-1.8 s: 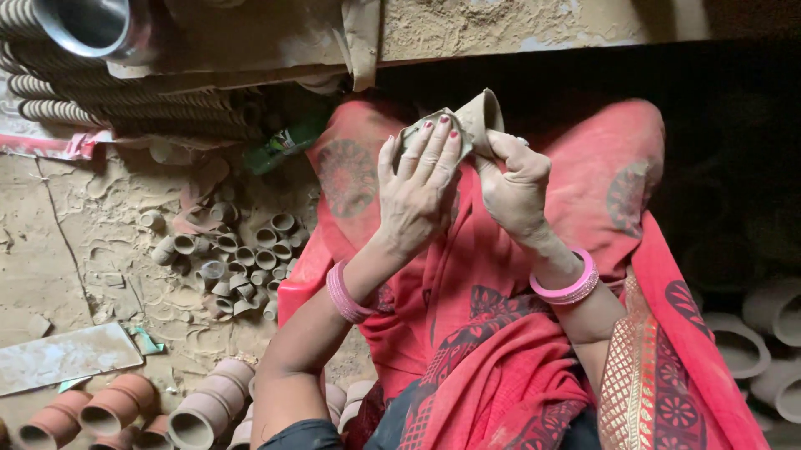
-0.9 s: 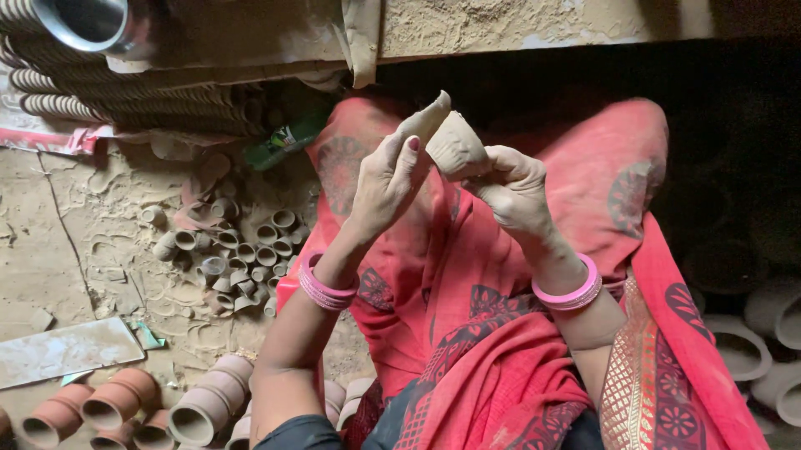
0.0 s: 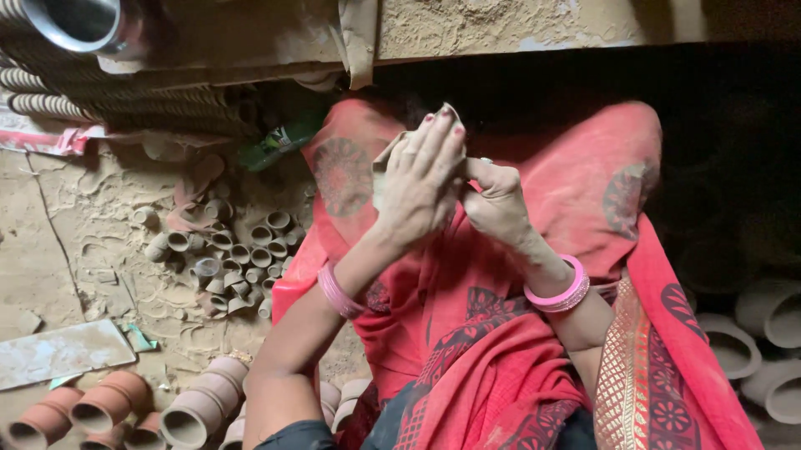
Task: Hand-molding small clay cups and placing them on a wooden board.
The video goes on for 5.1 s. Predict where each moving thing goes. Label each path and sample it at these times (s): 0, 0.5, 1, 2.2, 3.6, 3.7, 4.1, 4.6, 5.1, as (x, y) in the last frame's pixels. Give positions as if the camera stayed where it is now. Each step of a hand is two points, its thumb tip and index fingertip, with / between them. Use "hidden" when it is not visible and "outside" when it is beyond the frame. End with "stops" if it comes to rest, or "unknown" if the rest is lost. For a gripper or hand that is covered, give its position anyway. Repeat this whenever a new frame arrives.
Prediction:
small ribbed clay cup: (461, 160) (432, 174) (450, 152) (445, 153) (440, 147) (441, 145) (455, 144) (491, 148) (508, 154)
dusty sandpaper sheet: (400, 160) (412, 138) (401, 140) (412, 153) (409, 153) (408, 152) (410, 154) (404, 145) (420, 147)
left hand: (458, 175)/(456, 126) (381, 127)/(407, 86) (371, 126)/(402, 97) (411, 141)/(409, 86) (388, 135)/(423, 101) (384, 132)/(421, 98) (376, 130)/(413, 109) (369, 131)/(402, 106) (379, 131)/(416, 109)
right hand: (462, 184)/(446, 168) (448, 195)/(440, 172) (479, 168)/(465, 151) (453, 177)/(448, 164) (433, 183)/(463, 124) (433, 182)/(463, 123) (457, 168)/(474, 131) (538, 142)/(480, 134) (550, 130)/(496, 140)

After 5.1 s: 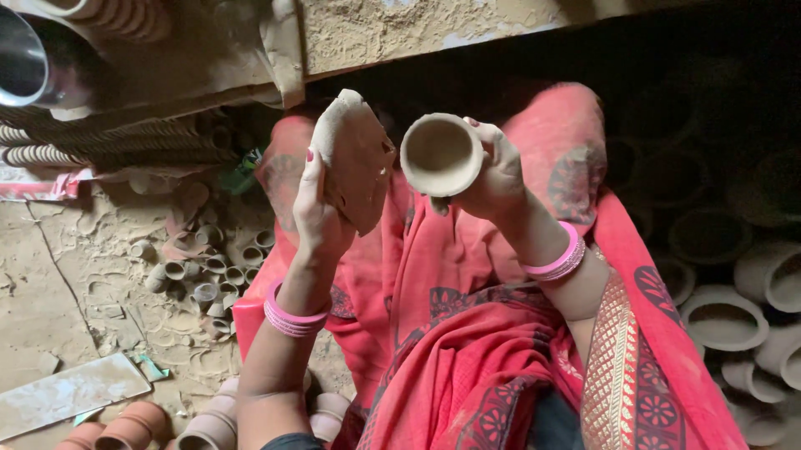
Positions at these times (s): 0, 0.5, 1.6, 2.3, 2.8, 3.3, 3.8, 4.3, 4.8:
small ribbed clay cup: (441, 155) (432, 184) hidden hidden (425, 176) (423, 177) (422, 179) (420, 180) hidden
dusty sandpaper sheet: (355, 160) (340, 157) (361, 201) (365, 193) (419, 207) (357, 175) (384, 170) (407, 165) (357, 193)
left hand: (309, 152)/(348, 124) (309, 183)/(324, 125) (511, 188)/(508, 126) (431, 250)/(470, 253) (399, 137)/(422, 114) (449, 215)/(469, 210) (439, 174)/(393, 124) (401, 120)/(422, 96) (464, 224)/(482, 214)
right hand: (476, 126)/(426, 143) (446, 140)/(416, 180) (419, 179)/(401, 183) (424, 167)/(406, 169) (419, 172)/(418, 163) (416, 169)/(409, 154) (424, 168)/(404, 154) (413, 163)/(419, 168) (418, 161)/(422, 150)

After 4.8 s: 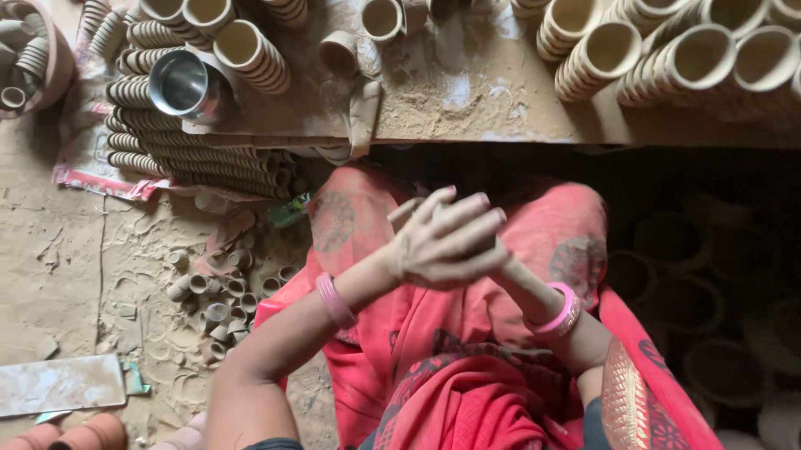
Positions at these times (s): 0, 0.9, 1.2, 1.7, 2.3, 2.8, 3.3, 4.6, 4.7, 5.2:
small ribbed clay cup: hidden hidden (431, 251) (438, 242) (477, 217) (447, 224) hidden hidden hidden (443, 235)
dusty sandpaper sheet: (405, 215) (425, 223) (430, 226) (442, 200) (388, 193) (445, 259) (389, 208) (386, 236) (385, 238) (431, 258)
left hand: (485, 263)/(502, 251) (472, 225)/(488, 203) (439, 179)/(456, 165) (445, 161)/(460, 149) (468, 223)/(479, 183) (428, 187)/(430, 157) (441, 228)/(427, 180) (457, 219)/(446, 177) (448, 218)/(442, 178) (431, 185)/(459, 176)
right hand: (452, 223)/(456, 216) (443, 211)/(446, 214) (429, 243)/(438, 236) (443, 222)/(448, 223) (493, 174)/(462, 196) (446, 177)/(451, 169) (444, 227)/(436, 227) (443, 229)/(444, 222) (443, 232)/(444, 221) (438, 233)/(439, 216)

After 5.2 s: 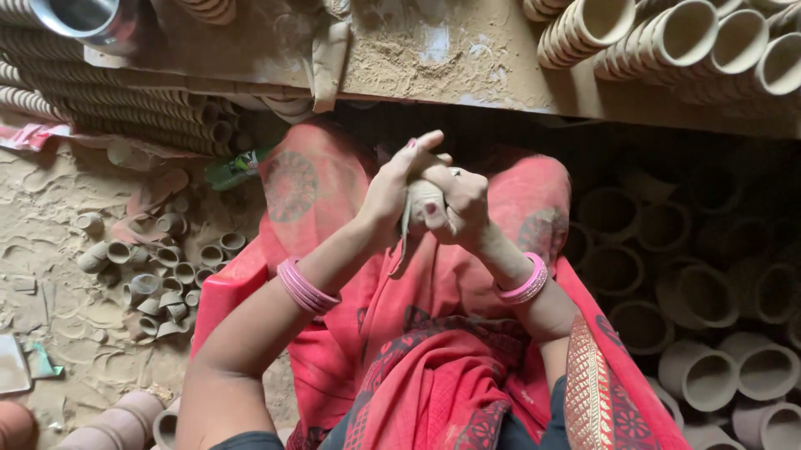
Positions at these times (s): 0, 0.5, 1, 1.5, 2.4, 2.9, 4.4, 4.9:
dusty sandpaper sheet: (405, 225) (390, 210) (372, 193) (427, 230) (426, 224) hidden (379, 199) (411, 243)
left hand: (411, 144)/(440, 135) (449, 216)/(458, 183) (445, 227)/(455, 191) (432, 162)/(441, 126) (419, 154)/(436, 137) (434, 201)/(443, 164) (457, 242)/(468, 199) (416, 166)/(414, 130)
right hand: (421, 200)/(420, 180) (412, 186)/(409, 179) (427, 188)/(417, 178) (430, 185)/(429, 182) (436, 194)/(429, 186) (417, 188)/(412, 186) (410, 218)/(398, 214) (427, 185)/(423, 184)

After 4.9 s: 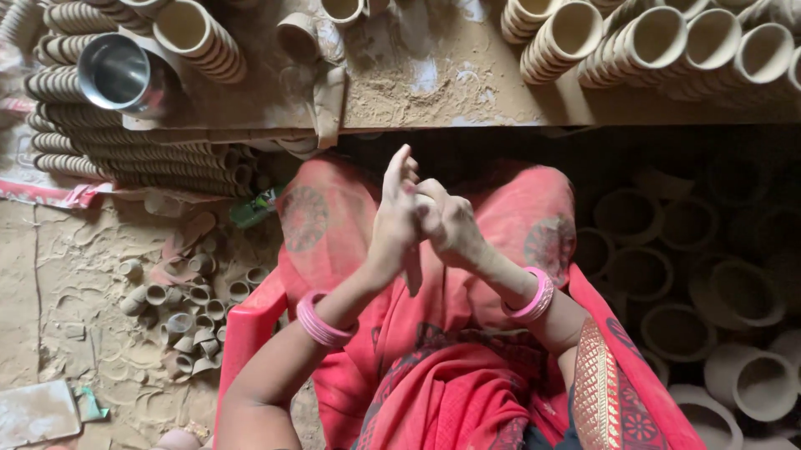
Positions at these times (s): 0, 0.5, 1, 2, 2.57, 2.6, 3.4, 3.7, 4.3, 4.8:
small ribbed clay cup: (424, 210) (414, 226) hidden hidden hidden hidden hidden (415, 240) (470, 163) (423, 195)
dusty sandpaper sheet: (413, 256) (416, 249) (378, 237) (416, 259) (392, 226) (390, 220) (423, 196) (430, 191) (381, 171) (365, 189)
left hand: (409, 183)/(405, 152) (387, 183)/(407, 161) (473, 264)/(479, 219) (431, 181)/(436, 151) (479, 228)/(491, 192) (470, 219)/(481, 183) (426, 185)/(430, 148) (416, 170)/(428, 165) (371, 154)/(379, 133) (419, 219)/(426, 195)
right hand: (421, 199)/(420, 199) (407, 216)/(413, 210) (409, 231)/(408, 219) (425, 213)/(418, 203) (419, 209)/(412, 205) (419, 210)/(412, 206) (413, 208)/(409, 204) (422, 213)/(414, 203) (498, 133)/(444, 142) (437, 171)/(413, 179)

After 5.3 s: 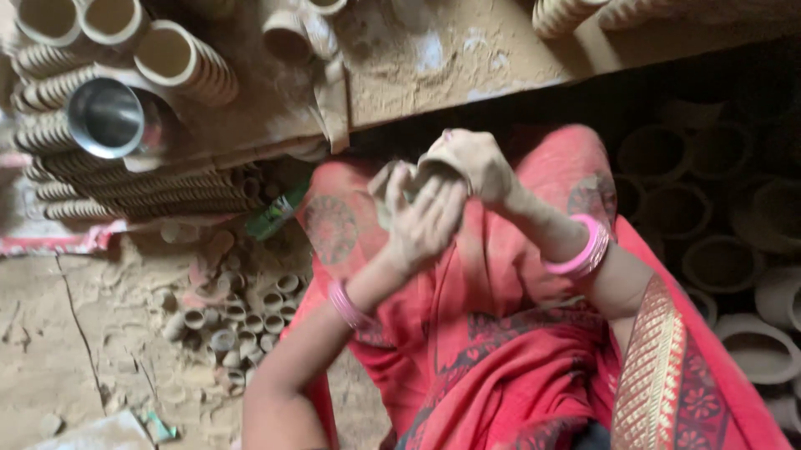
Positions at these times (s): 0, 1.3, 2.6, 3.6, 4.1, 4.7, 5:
small ribbed clay cup: (447, 169) (470, 161) (469, 184) (457, 158) (474, 137) (459, 121) (476, 83)
dusty sandpaper sheet: (394, 188) (457, 190) (396, 209) (419, 161) (432, 135) (354, 167) (329, 166)
left hand: (458, 197)/(461, 181) (466, 197)/(467, 169) (481, 216)/(486, 208) (457, 180)/(466, 181) (447, 181)/(455, 152) (323, 154)/(347, 141) (307, 151)/(331, 135)
right hand: (434, 170)/(429, 158) (472, 141)/(460, 150) (464, 159)/(455, 167) (470, 132)/(443, 150) (501, 98)/(472, 140) (460, 140)/(463, 100) (468, 128)/(441, 125)

